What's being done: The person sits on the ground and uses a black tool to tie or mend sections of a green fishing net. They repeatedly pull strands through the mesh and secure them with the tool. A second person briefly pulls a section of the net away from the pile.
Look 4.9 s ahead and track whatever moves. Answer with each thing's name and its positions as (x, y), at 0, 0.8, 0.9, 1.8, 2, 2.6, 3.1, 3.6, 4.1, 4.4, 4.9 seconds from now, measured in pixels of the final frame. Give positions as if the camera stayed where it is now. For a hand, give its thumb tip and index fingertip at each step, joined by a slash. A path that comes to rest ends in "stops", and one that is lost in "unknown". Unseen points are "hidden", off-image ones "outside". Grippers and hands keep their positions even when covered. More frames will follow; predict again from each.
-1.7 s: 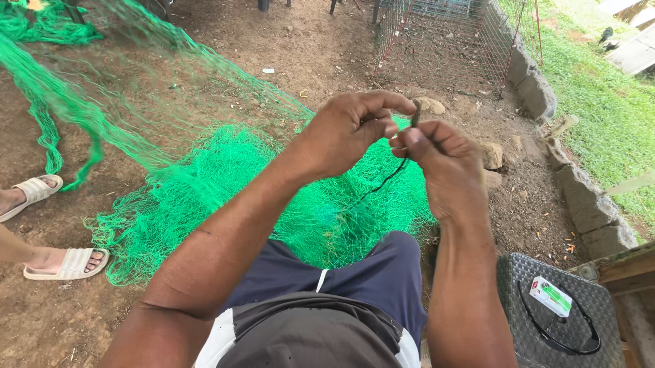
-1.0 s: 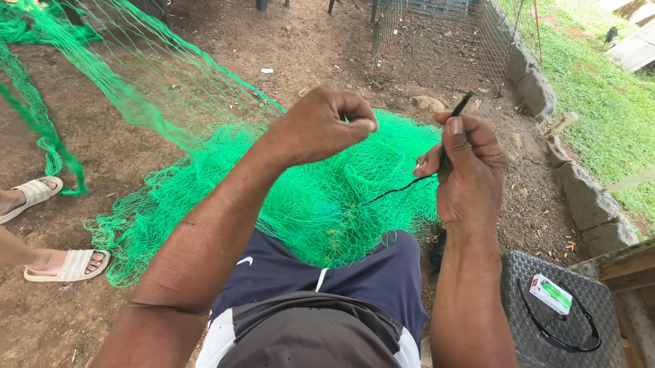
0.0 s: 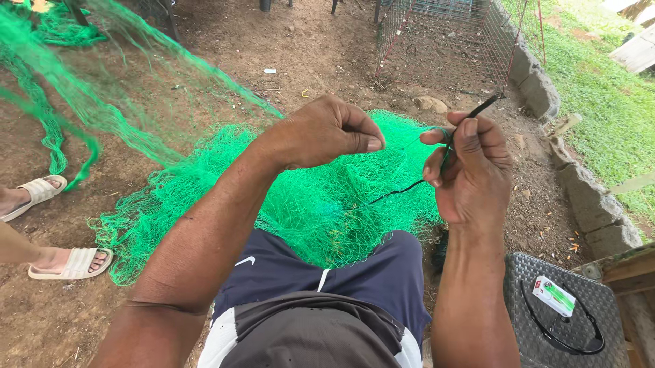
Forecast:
black cord with stiff tip: (448, 149) (457, 153) (457, 154) (429, 164) (405, 152) (415, 150) (396, 155) (434, 158) (432, 158) (432, 161) (428, 164)
left hand: (377, 146)/(378, 144) (384, 158)/(388, 146) (386, 164)/(396, 140) (390, 113)/(389, 110) (391, 120)/(392, 115) (406, 142)/(413, 130) (403, 109)/(400, 113) (379, 132)/(387, 123) (375, 137)/(373, 136) (372, 142)/(371, 136) (364, 146)/(359, 141)
right hand: (471, 124)/(456, 121) (486, 126)/(470, 124) (488, 129)/(472, 124) (431, 130)/(424, 123) (402, 147)/(394, 140) (420, 142)/(410, 138) (412, 145)/(410, 129) (445, 137)/(436, 130) (450, 132)/(437, 122) (452, 136)/(439, 124) (436, 135)/(424, 127)

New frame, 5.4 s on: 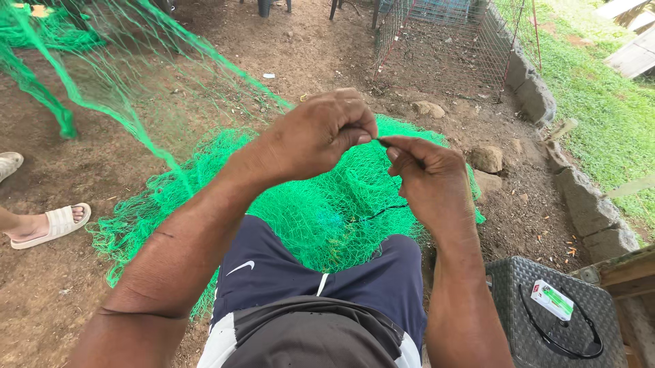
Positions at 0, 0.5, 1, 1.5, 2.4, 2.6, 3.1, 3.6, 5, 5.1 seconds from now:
black cord with stiff tip: (391, 151) (387, 157) (387, 153) (370, 152) (408, 153) (419, 157) (430, 162) (431, 164) (386, 145) (394, 144)
left hand: (368, 138)/(366, 131) (374, 138)/(385, 130) (370, 103)/(373, 104) (376, 107)/(380, 107) (351, 118)/(349, 117) (355, 120)/(351, 119) (379, 144)/(377, 142) (366, 135)/(363, 136) (380, 109)/(380, 110) (383, 120)/(392, 115)
right hand: (392, 151)/(383, 142) (391, 145)/(381, 144) (402, 144)/(389, 142) (375, 136)/(378, 120) (432, 130)/(428, 123) (426, 130)/(426, 124) (440, 126)/(441, 121) (440, 125)/(440, 123) (388, 139)/(385, 134) (392, 135)/(392, 129)

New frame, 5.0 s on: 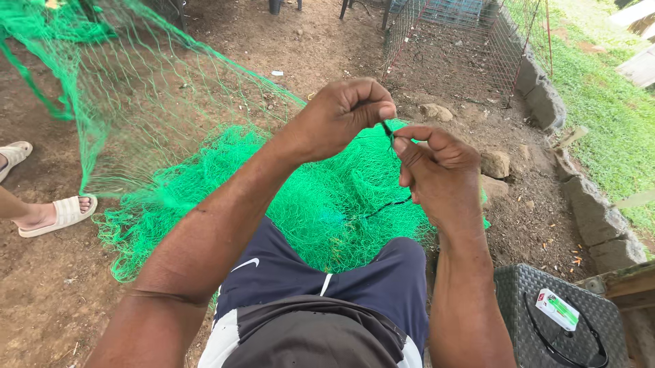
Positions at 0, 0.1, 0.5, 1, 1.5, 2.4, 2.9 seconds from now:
black cord with stiff tip: (396, 147) (404, 146) (411, 148) (388, 151) (397, 153) (438, 173) (390, 174)
green fishing net: (315, 202) (317, 202) (316, 203) (317, 203) (312, 201) (306, 206) (294, 220)
left hand: (391, 111)/(390, 111) (394, 122)/(403, 118) (383, 89)/(395, 92) (391, 98)/(400, 102) (395, 122)/(405, 116) (365, 141)/(374, 132) (355, 143)/(360, 139)
right hand: (398, 141)/(395, 136) (403, 137)/(402, 132) (416, 142)/(410, 135) (415, 151)/(412, 134) (407, 136)/(403, 132) (443, 144)/(436, 143) (388, 171)/(385, 165)

